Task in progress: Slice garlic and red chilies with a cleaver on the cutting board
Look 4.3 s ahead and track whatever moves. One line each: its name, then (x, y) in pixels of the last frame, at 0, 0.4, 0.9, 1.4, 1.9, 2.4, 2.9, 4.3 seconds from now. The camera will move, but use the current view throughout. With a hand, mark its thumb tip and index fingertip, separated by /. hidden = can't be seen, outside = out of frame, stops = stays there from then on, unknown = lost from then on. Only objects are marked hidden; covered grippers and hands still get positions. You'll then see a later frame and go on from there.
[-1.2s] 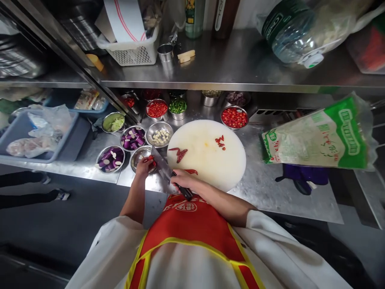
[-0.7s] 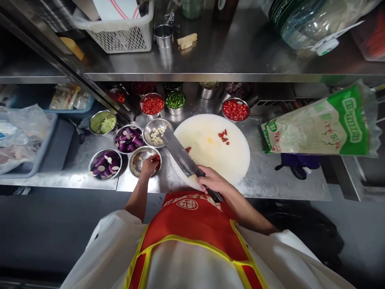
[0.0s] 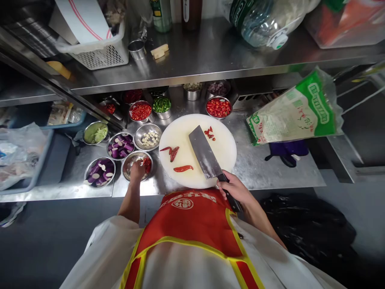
bunch of long red chilies: (172, 153) (172, 153) (177, 155) (177, 154) (177, 155) (187, 158) (191, 154) (192, 149)
left hand: (143, 165)/(144, 161) (183, 170)/(183, 167) (171, 151)/(169, 151) (169, 148)/(170, 143) (171, 158)/(171, 154) (183, 159)/(182, 157) (190, 156)/(189, 155) (195, 150)/(195, 150)
right hand: (217, 184)/(219, 182) (220, 187)/(219, 182) (222, 186)/(222, 182) (222, 185)/(220, 182) (221, 185)/(221, 181) (220, 185)/(221, 182) (221, 183)/(221, 181) (223, 177)/(215, 169)

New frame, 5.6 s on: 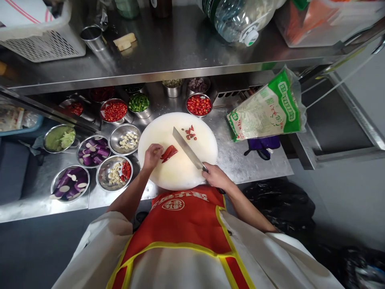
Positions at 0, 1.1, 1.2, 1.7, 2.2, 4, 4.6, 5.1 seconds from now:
cleaver with black handle: (190, 152) (169, 151) (174, 153) (172, 164) (161, 156) (186, 165) (194, 170) (163, 159)
bunch of long red chilies: (168, 153) (170, 152) (168, 153) (169, 152) (170, 152) (166, 153) (175, 152) (149, 149)
left hand: (163, 149)/(163, 149) (164, 155)/(165, 154) (158, 154)/(159, 152) (164, 160)/(164, 160) (164, 162)/(165, 162) (78, 126)/(80, 124) (173, 157)/(175, 150) (147, 146)/(147, 141)
right hand: (204, 172)/(200, 173) (182, 169)/(181, 168) (185, 171)/(183, 171) (184, 185)/(183, 183) (173, 178)/(172, 175) (190, 191)/(193, 192) (201, 193)/(203, 192) (173, 178)/(174, 175)

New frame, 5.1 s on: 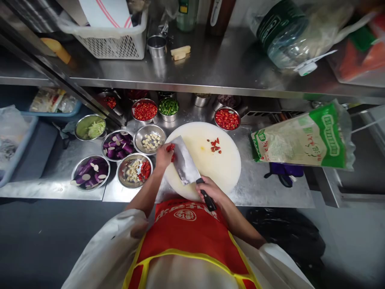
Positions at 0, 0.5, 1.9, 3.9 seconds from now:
cleaver with black handle: (189, 166) (181, 152) (242, 174) (103, 136)
bunch of long red chilies: (171, 152) hidden (157, 142) (157, 142)
right hand: (197, 188)/(198, 185) (187, 170)/(190, 167) (244, 192)/(244, 195) (110, 153)/(114, 152)

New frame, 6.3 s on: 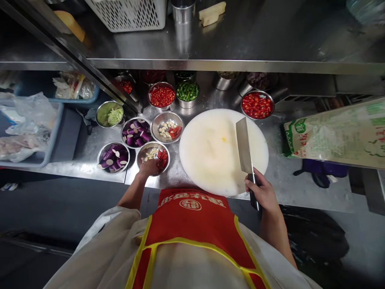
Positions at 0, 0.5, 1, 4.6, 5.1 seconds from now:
cleaver with black handle: (245, 153) (250, 154) (257, 156) (235, 150) (235, 150)
left hand: (160, 168)/(160, 165) (158, 167)/(157, 168) (160, 163)/(161, 163) (145, 180)/(143, 183) (182, 197)/(180, 196)
right hand: (246, 180)/(249, 166) (247, 179)/(251, 168) (250, 179)/(255, 181) (172, 215)/(170, 206) (203, 225)/(200, 220)

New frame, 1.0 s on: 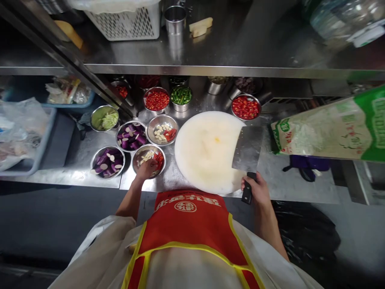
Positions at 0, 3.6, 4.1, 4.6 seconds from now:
cleaver with black handle: (248, 154) (228, 149) stops
left hand: (156, 165)/(157, 165) (141, 183)/(139, 186) (179, 197)/(177, 197) (338, 274)/(322, 263)
right hand: (243, 176)/(248, 178) (169, 217)/(168, 209) (201, 226)/(198, 221) (279, 282)/(269, 270)

